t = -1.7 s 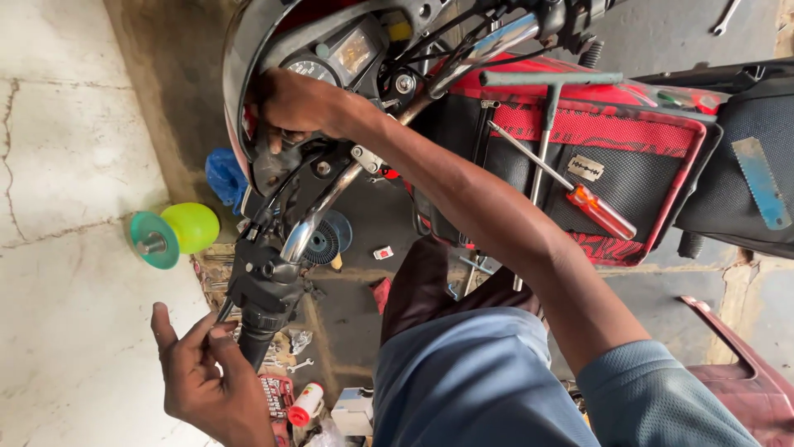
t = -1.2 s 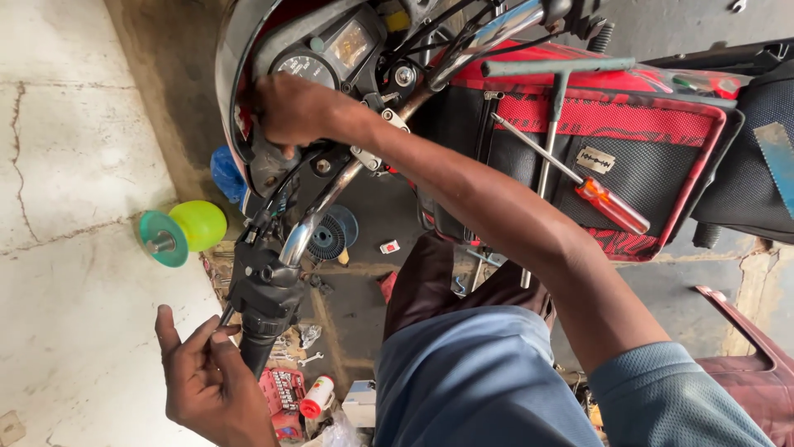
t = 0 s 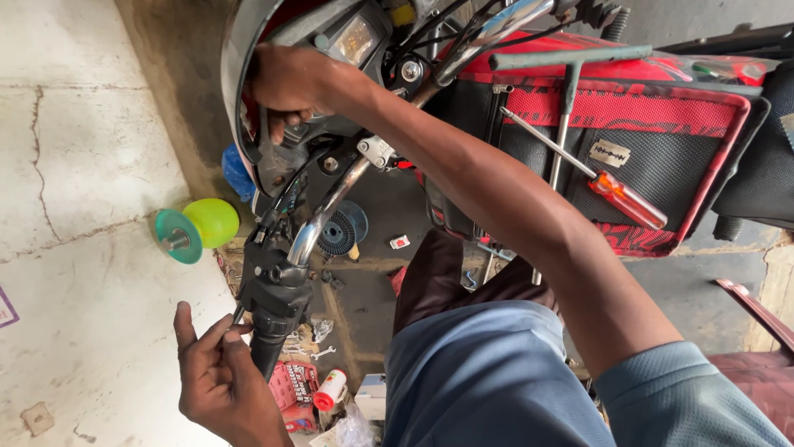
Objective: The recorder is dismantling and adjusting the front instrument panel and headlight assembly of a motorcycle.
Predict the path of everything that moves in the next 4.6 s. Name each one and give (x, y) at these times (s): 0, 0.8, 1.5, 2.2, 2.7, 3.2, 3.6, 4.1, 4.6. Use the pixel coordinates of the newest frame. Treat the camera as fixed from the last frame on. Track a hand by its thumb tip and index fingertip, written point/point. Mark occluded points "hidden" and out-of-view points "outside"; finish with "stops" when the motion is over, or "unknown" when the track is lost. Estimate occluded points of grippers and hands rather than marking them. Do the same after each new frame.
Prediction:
motorcycle handlebar assembly with instrument panel and headlight cowl: (383, 139) (388, 136) (386, 138) (382, 136) (386, 145) (382, 153) (385, 149) (396, 151) (385, 148)
left hand: (233, 336)/(227, 320) (231, 340)/(226, 323) (235, 339)/(227, 322) (264, 272)/(264, 246) (301, 203)/(286, 175) (326, 163)/(319, 157) (314, 156)/(251, 131) (313, 142)/(284, 114) (309, 152)/(245, 116)
right hand: (256, 90)/(249, 121) (268, 118)/(246, 115) (267, 98)/(255, 98) (259, 90)/(244, 101) (263, 92)/(257, 108) (249, 105)/(265, 121) (252, 107)/(265, 131) (267, 108)/(281, 127) (473, 204)/(437, 197)

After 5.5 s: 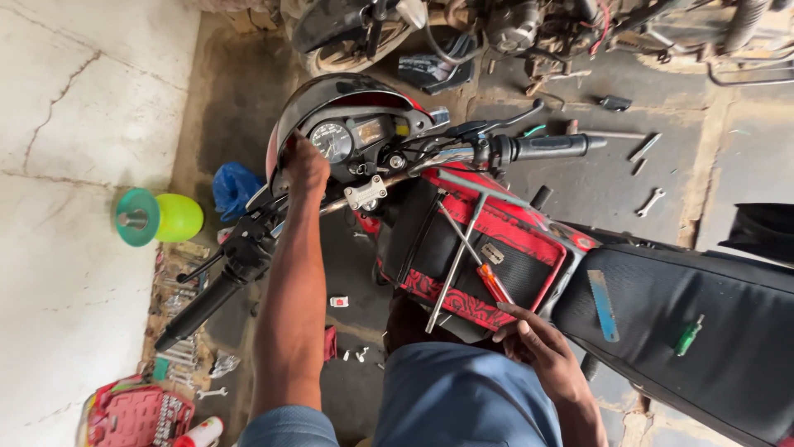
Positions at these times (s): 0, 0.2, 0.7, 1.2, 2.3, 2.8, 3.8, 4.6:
motorcycle handlebar assembly with instrument panel and headlight cowl: (366, 192) (364, 194) (366, 187) (367, 190) (367, 189) (368, 186) (368, 179) (366, 174)
left hand: (315, 153)/(299, 131) (312, 154)/(295, 128) (316, 156)/(292, 125) (316, 165)/(289, 127) (333, 159)/(292, 125) (337, 144)/(292, 129) (330, 125)/(302, 107) (323, 135)/(288, 111)
right hand: (524, 322)/(501, 307) (531, 325)/(507, 309) (555, 341)/(531, 321) (565, 348)/(541, 328) (580, 352)/(557, 332) (584, 352)/(562, 334) (582, 341)/(564, 326) (588, 346)/(576, 333)

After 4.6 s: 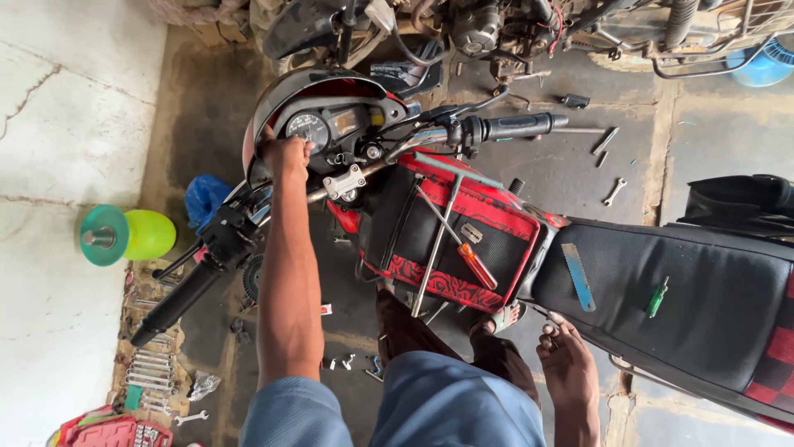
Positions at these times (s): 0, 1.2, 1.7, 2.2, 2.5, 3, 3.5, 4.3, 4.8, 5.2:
left hand: (301, 145)/(265, 122) (308, 126)/(274, 118) (306, 144)/(262, 123) (400, 266)/(408, 276) (422, 319)/(423, 305) (348, 284)/(344, 270) (317, 269)/(321, 262) unknown
right hand: (567, 331)/(555, 320) (571, 340)/(560, 329) (594, 343)/(584, 334) (539, 352)/(526, 335) (440, 340)/(434, 318) (356, 291)/(353, 276) (332, 230)/(335, 224) (260, 121)/(254, 131) (270, 125)/(270, 137) (279, 119)/(275, 130)

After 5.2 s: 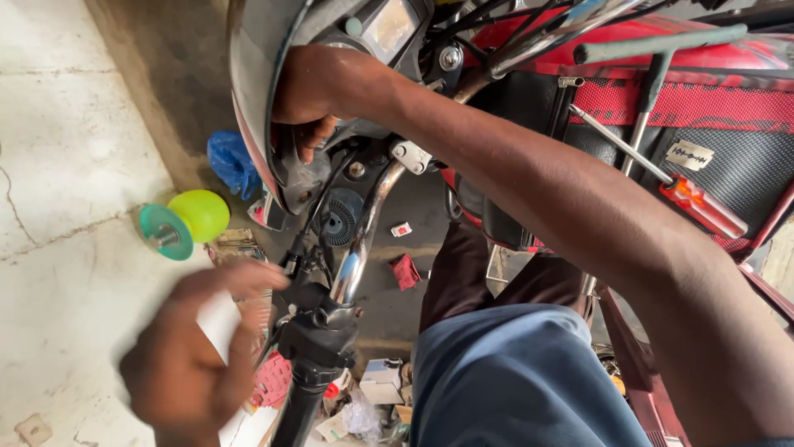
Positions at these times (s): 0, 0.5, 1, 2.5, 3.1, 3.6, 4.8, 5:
motorcycle handlebar assembly with instrument panel and headlight cowl: (417, 147) (438, 146) (449, 156) (428, 120) (430, 140) (439, 146) (425, 160) (429, 156)
left hand: (264, 290)/(245, 265) (390, 216)/(361, 168) (343, 274)/(338, 232) (156, 40)/(131, 26) (142, 43)/(114, 36) (150, 56)/(125, 50) (159, 84)/(139, 81) (157, 70)/(141, 69)
right hand: (278, 110)/(282, 130) (323, 96)/(301, 66) (375, 260)/(356, 237) unknown

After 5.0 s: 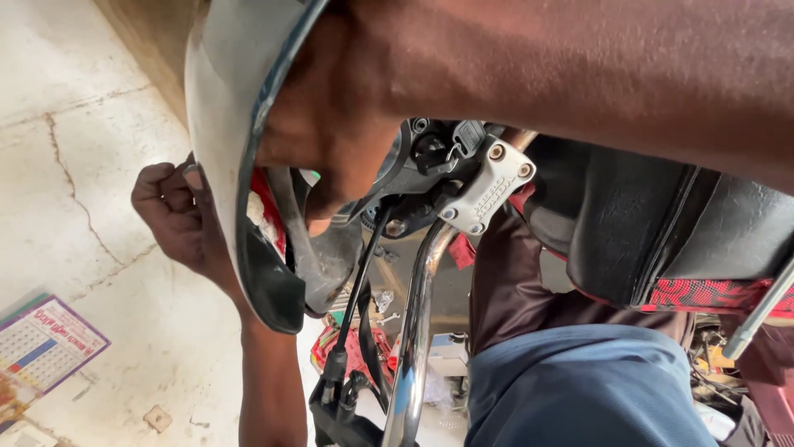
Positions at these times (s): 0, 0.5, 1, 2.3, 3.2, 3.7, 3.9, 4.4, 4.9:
motorcycle handlebar assembly with instrument panel and headlight cowl: (488, 187) (520, 188) (519, 186) (527, 180) (524, 181) (542, 177) (554, 180) (543, 181) (544, 174)
left hand: (198, 168)/(183, 167) (196, 163)/(182, 163) (224, 195)/(178, 170) (239, 175)/(192, 159) (223, 158)/(213, 161) (231, 163)/(216, 160) (229, 162)/(222, 163) (225, 161)/(212, 162) (232, 159)/(212, 159)
right hand: (409, 168)/(396, 129) (409, 162)/(401, 129) (411, 161)/(405, 134) (417, 163)/(417, 145) (364, 247)/(378, 214) (355, 230)/(360, 212) (352, 261)/(329, 219) (368, 273)/(345, 232) (345, 256)/(325, 209)

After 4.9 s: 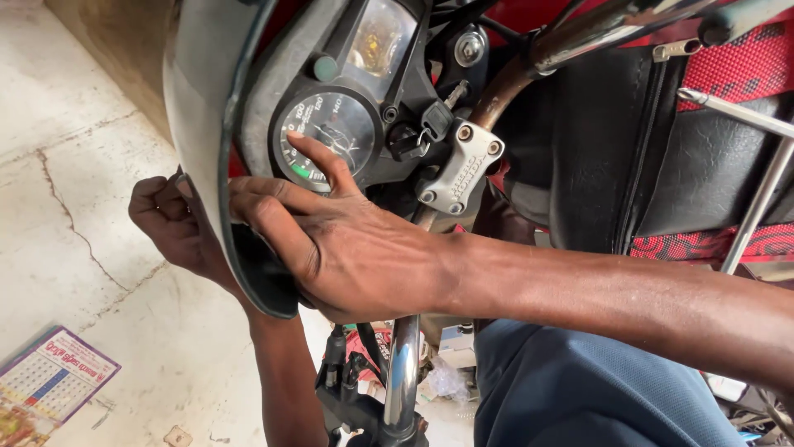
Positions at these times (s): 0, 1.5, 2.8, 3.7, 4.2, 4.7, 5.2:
motorcycle handlebar assembly with instrument panel and headlight cowl: (462, 168) (462, 170) (453, 173) (584, 246) (584, 246) (452, 216) (441, 167)
small metal bolt: hidden hidden hidden outside (525, 383) hidden hidden
left hand: (189, 178)/(174, 179) (183, 182)/(178, 183) (193, 186)/(189, 187) (465, 429)/(467, 402) (515, 372)/(487, 329) (373, 446)/(308, 372) (349, 364)/(306, 312)
right hand: (288, 257)/(258, 214) (310, 275)/(276, 246) (324, 280)/(291, 253) outside (594, 424)/(584, 436) (273, 214)/(243, 188) (265, 190)/(234, 148)

